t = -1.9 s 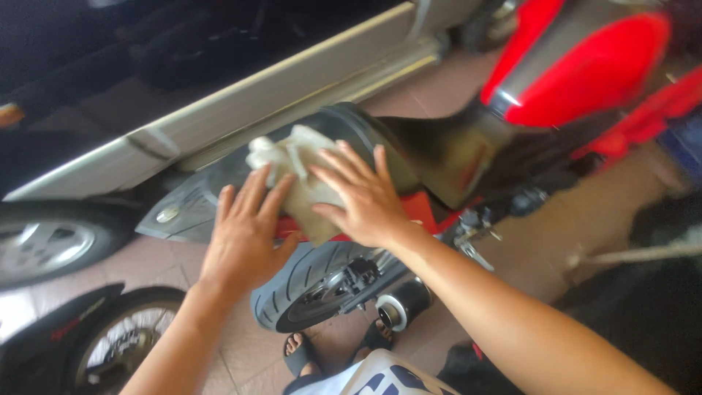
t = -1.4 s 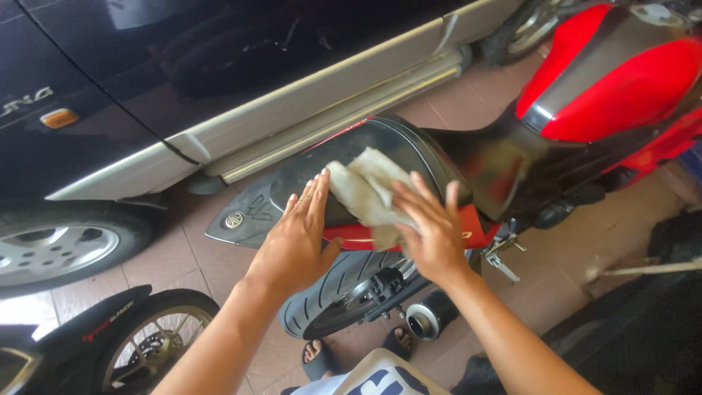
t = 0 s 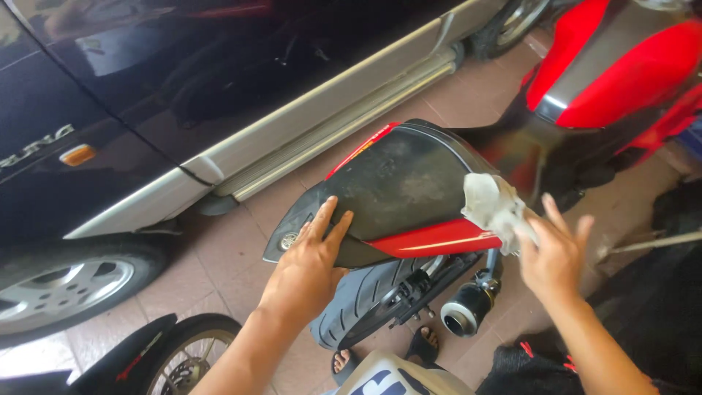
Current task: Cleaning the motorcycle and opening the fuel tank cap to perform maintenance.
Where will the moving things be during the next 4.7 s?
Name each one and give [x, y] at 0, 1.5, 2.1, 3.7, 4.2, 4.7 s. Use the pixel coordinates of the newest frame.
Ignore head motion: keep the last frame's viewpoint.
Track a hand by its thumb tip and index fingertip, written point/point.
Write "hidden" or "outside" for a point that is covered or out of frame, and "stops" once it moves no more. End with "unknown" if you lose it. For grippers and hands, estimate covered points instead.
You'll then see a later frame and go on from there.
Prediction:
off-white cleaning cloth: [496, 211] [409, 312] hidden hidden hidden hidden
left hand: [344, 274]/[350, 208] outside unknown
right hand: [520, 228]/[518, 222] outside outside unknown

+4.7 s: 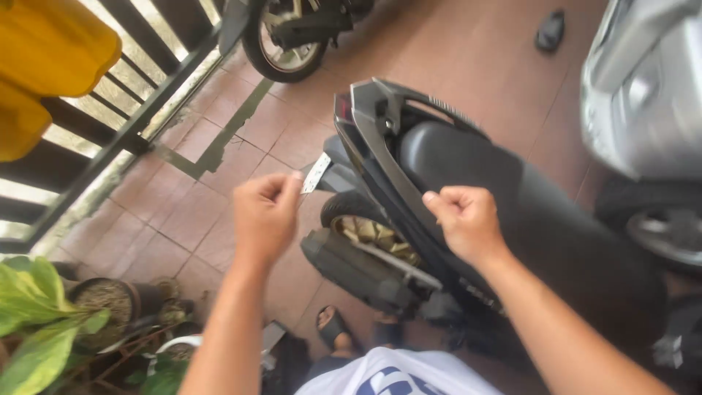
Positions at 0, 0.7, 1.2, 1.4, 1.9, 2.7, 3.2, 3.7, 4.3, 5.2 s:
left hand: [298, 174]/[294, 202] [158, 188]/[168, 212] [120, 70]/[123, 94] [82, 31]/[72, 58] outside outside outside outside outside outside
right hand: [427, 194]/[456, 220] [314, 135]/[343, 150] [280, 91]/[298, 109] [238, 68]/[245, 85] [229, 23]/[237, 41] outside outside outside outside outside

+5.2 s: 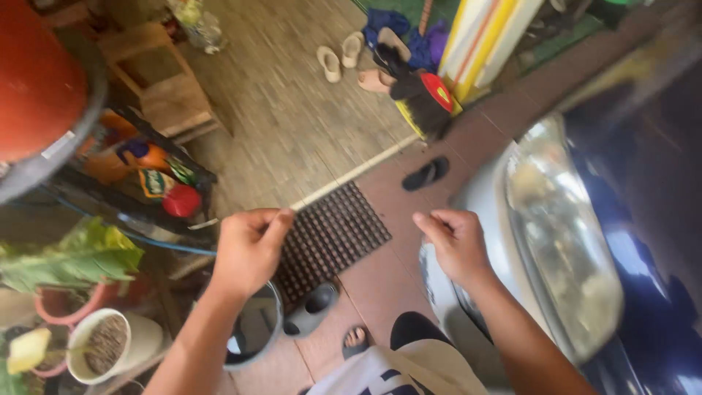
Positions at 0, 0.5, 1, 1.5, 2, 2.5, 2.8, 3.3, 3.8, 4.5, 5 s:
left hand: [289, 214]/[275, 240] [274, 38]/[268, 61] outside outside outside outside outside outside outside outside outside
right hand: [417, 221]/[436, 246] [365, 38]/[377, 54] outside outside outside outside outside outside outside outside outside

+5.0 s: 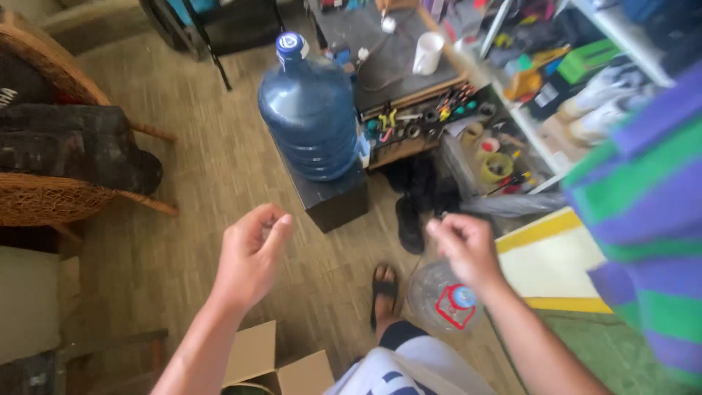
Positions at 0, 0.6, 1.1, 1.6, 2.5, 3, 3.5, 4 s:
left hand: [293, 220]/[289, 232] [309, 68]/[312, 76] outside/[308, 7] outside/[287, 4] [424, 13]/[421, 23] [489, 30]/[493, 30] [484, 47]/[490, 45] [470, 68]/[476, 67]
right hand: [433, 229]/[443, 246] [408, 76]/[414, 85] [395, 46]/[407, 61] [370, 52]/[377, 70] [487, 99]/[488, 109] [513, 148]/[515, 151] [503, 158]/[503, 164] [503, 185]/[503, 188]

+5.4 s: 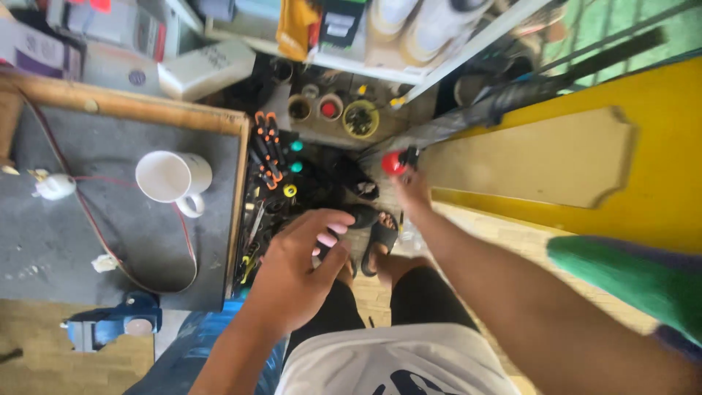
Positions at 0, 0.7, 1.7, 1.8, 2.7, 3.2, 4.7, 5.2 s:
red oil can with black spout: [397, 162] [536, 333] outside outside outside outside outside outside
left hand: [345, 244]/[349, 220] [505, 360]/[502, 341] outside outside outside outside outside outside
right hand: [391, 178]/[405, 166] [546, 372]/[553, 345] outside outside outside outside outside outside

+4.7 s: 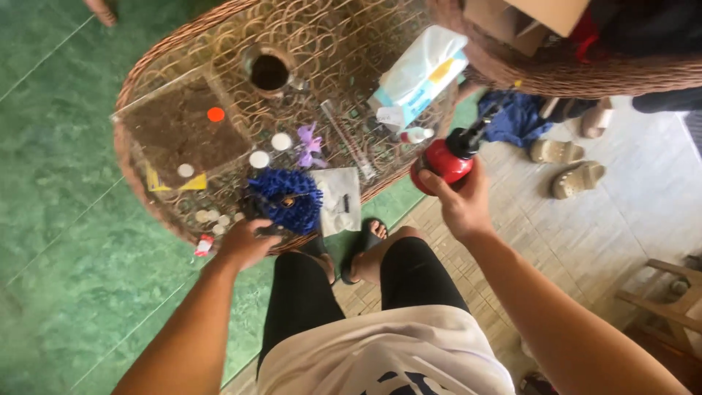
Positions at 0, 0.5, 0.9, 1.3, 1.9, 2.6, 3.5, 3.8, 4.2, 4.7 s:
red oil can with black spout: [445, 162] [456, 168] [588, 225] outside outside outside outside outside outside outside
keys with black fob: [261, 207] [252, 207] [230, 238] [322, 209] outside outside outside outside outside outside
left hand: [279, 240]/[268, 222] [267, 230]/[249, 211] [218, 238]/[218, 222] [322, 231]/[333, 200] outside outside outside outside outside outside
right hand: [424, 174]/[443, 150] [430, 180]/[447, 152] [548, 241]/[565, 197] outside outside outside outside outside outside outside

